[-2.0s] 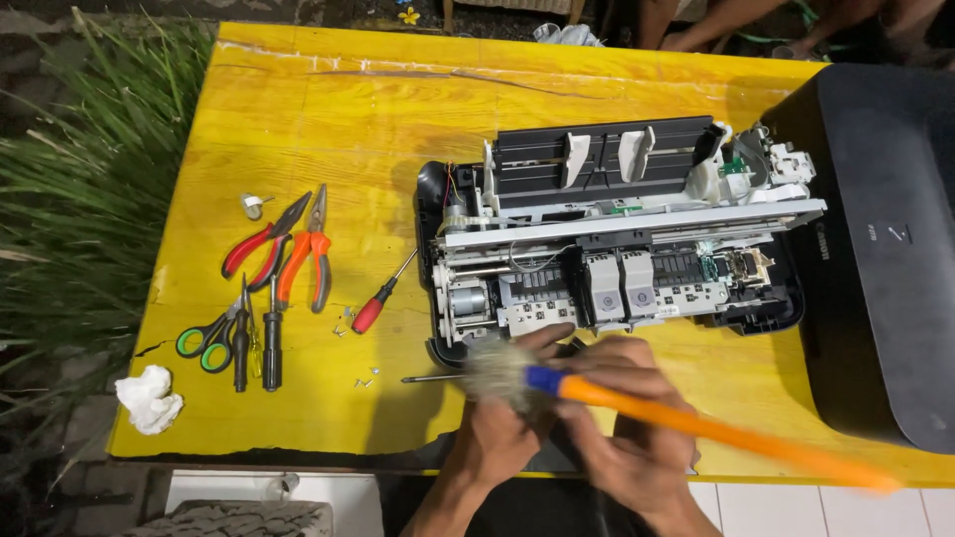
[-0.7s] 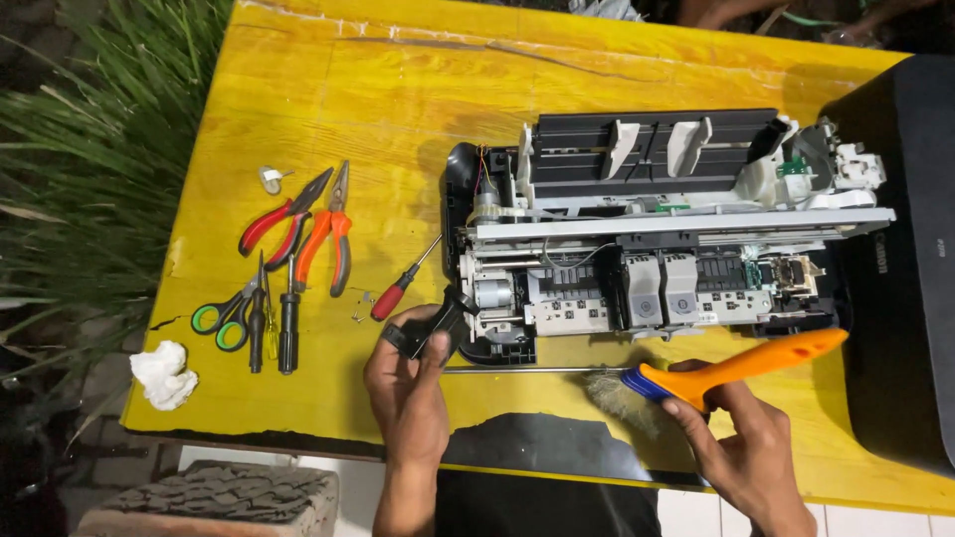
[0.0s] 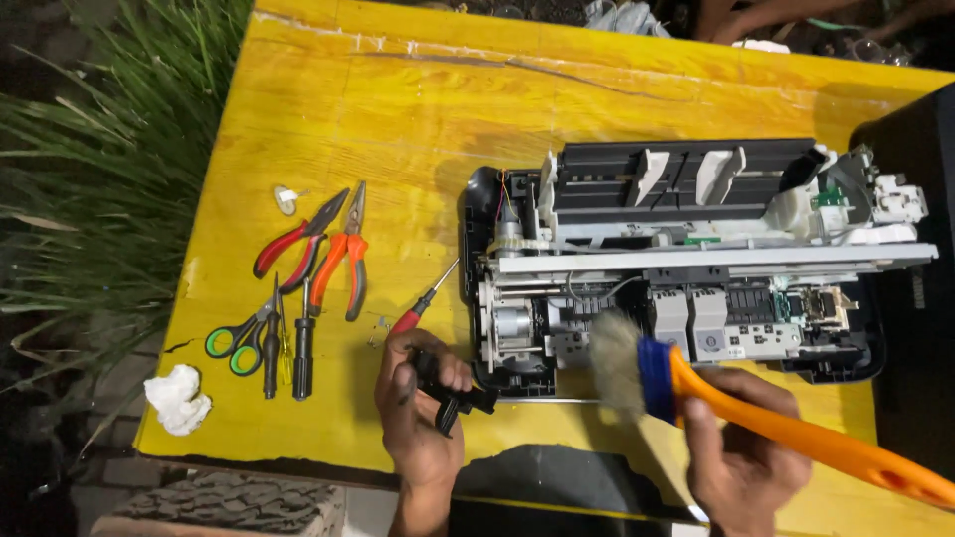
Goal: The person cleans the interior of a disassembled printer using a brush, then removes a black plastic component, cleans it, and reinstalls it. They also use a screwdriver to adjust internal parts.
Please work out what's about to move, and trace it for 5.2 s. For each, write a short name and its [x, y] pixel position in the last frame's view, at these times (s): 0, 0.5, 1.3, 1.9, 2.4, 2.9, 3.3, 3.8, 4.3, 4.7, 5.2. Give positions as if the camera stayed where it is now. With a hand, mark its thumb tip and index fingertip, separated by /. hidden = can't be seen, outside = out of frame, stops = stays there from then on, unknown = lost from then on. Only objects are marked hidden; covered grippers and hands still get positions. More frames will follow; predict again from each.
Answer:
orange-handled paintbrush: [724, 406] [654, 377] [690, 438] [455, 411] [304, 287] [302, 279] stops
black plastic printer cover piece: [448, 394] [452, 416] [454, 393] [416, 445] [352, 462] [341, 459] [369, 437] [499, 377] [539, 381] [546, 384] [544, 388]
left hand: [406, 369]/[437, 355] [430, 363]/[436, 364] [422, 376]/[432, 335] [380, 413]/[387, 400] [299, 465]/[300, 431] [294, 454]/[290, 425] [328, 437]/[326, 404] [462, 363]/[459, 334] [515, 403]/[479, 322] [503, 399]/[496, 345] [557, 449]/[514, 345]
right hand: [697, 396]/[722, 375] [623, 360]/[648, 359] [673, 452]/[670, 432] [469, 451]/[452, 450] [310, 324]/[290, 325] [304, 321]/[276, 308] [401, 357]/[356, 302] [525, 436]/[540, 353] [545, 425]/[563, 378] [557, 425]/[568, 384] [570, 411]/[580, 389]

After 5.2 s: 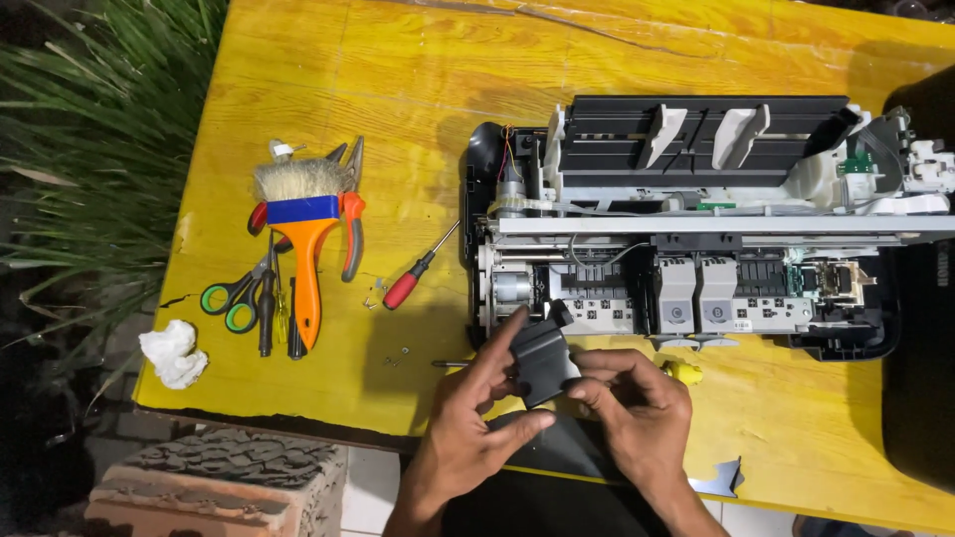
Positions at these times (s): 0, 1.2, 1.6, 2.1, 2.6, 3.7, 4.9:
black plastic printer cover piece: [543, 358] [469, 328] [523, 337] [536, 349] [564, 321] [557, 353] [527, 336]
left hand: [554, 419]/[514, 313] [494, 378]/[426, 297] [541, 387]/[472, 290] [513, 374]/[501, 307] [493, 360]/[473, 309] [535, 381]/[500, 324] [539, 368]/[536, 290]
right hand: [569, 382]/[581, 361] [599, 380]/[625, 352] [559, 372]/[569, 334] [581, 363]/[574, 359] [590, 360]/[591, 351] [592, 384]/[626, 329] [547, 375]/[564, 357]

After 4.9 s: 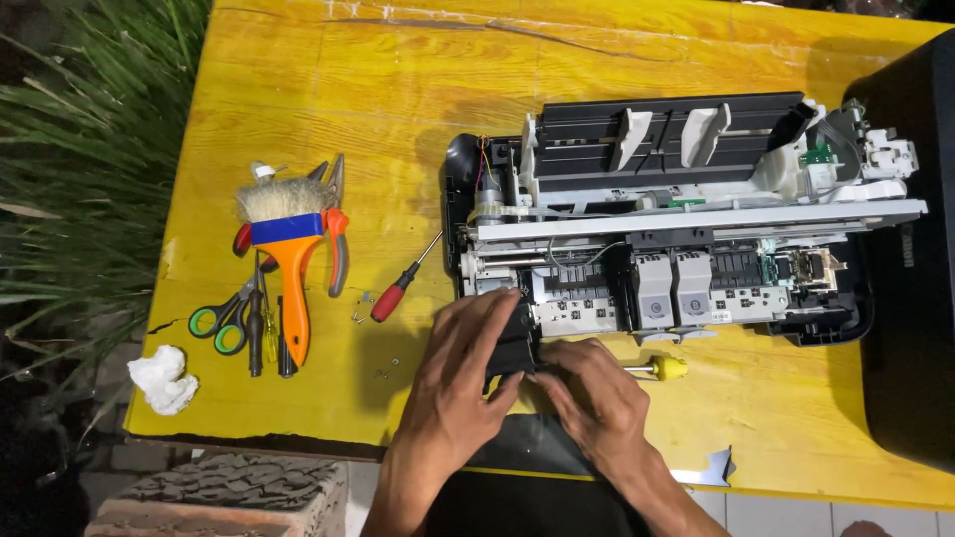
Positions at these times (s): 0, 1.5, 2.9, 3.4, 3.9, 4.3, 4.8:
black plastic printer cover piece: [509, 340] [512, 311] [505, 313] [503, 310] [504, 311] [507, 312] [513, 310]
left hand: [523, 371]/[513, 295] [519, 340]/[528, 264] [494, 367]/[471, 336] [480, 355]/[474, 327] [481, 353]/[474, 333] [482, 354]/[474, 330] [516, 334]/[513, 288]
right hand: [531, 377]/[546, 359] [586, 360]/[579, 350] [516, 351]/[511, 271] [522, 328]/[506, 278] [531, 315]/[510, 283] [527, 345]/[514, 296] [548, 344]/[535, 288]

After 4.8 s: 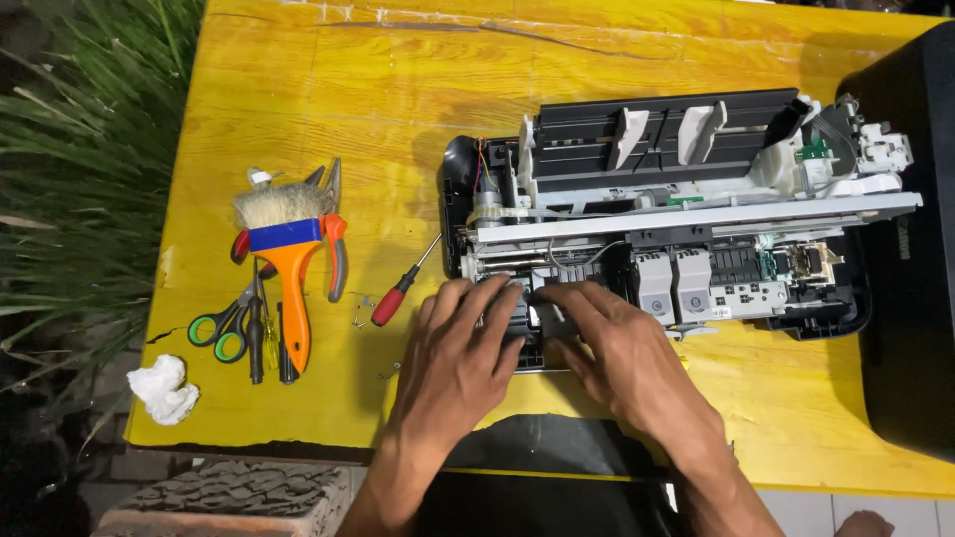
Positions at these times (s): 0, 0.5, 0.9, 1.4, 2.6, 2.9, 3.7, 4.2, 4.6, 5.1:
long yellow-handled screwdriver: [552, 371] [552, 371] [552, 371] [552, 371] [551, 380] [540, 400] [632, 467] [621, 455] [669, 468] [747, 462]
small silver screw: hidden hidden hidden hidden [393, 372] [393, 372] [393, 372] [401, 370] [425, 366] [496, 373]
left hand: [521, 334]/[517, 287] [507, 331]/[521, 288] [507, 331]/[528, 287] [507, 335]/[525, 276] [510, 405]/[520, 381] [481, 423]/[505, 390] [496, 443]/[498, 428] [403, 370]/[394, 359] [428, 374]/[420, 364] [492, 376]/[492, 359]
right hand: [553, 343]/[540, 288] [551, 324]/[538, 302] [547, 325]/[541, 318] [557, 319]/[545, 289] [578, 381]/[574, 360] [561, 400]/[559, 382] [535, 428]/[516, 405] [548, 417]/[534, 404] [577, 419]/[562, 410] [642, 425]/[619, 404]

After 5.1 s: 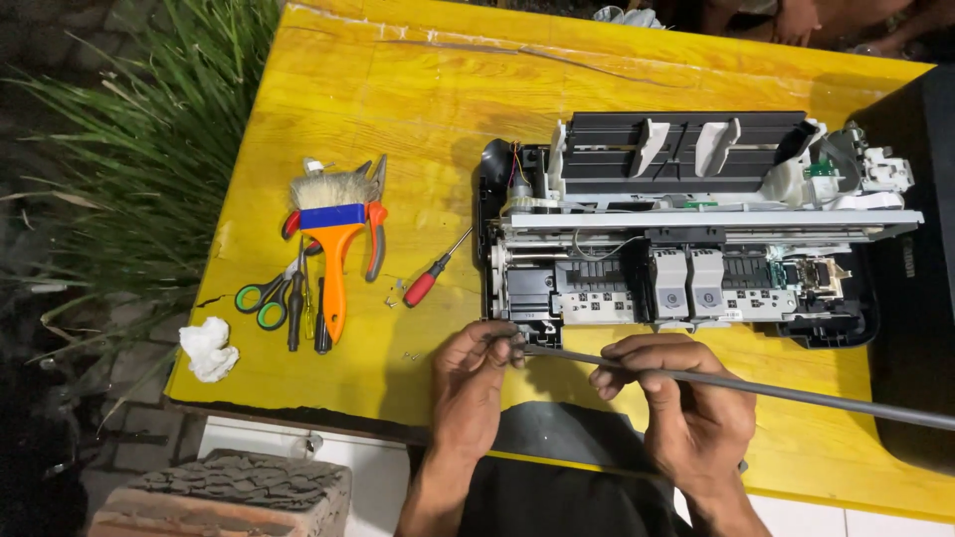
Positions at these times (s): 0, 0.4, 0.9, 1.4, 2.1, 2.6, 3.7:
long yellow-handled screwdriver: [746, 386] [748, 388] [755, 382] [781, 367] [650, 187] [630, 220] [618, 212]
small silver screw: [515, 346] [520, 347] [524, 346] [554, 344] [536, 250] [526, 245] [512, 247]
left hand: [511, 347]/[512, 333] [516, 351]/[516, 336] [518, 350]/[516, 335] [547, 349]/[542, 333] [516, 260]/[535, 254] [503, 256]/[516, 242] [502, 266]/[499, 247]
right hand: [653, 375]/[632, 365] [659, 377]/[636, 364] [658, 362]/[639, 359] [657, 350]/[651, 355] [548, 230]/[554, 228] [544, 236]/[544, 242] [537, 227]/[535, 234]

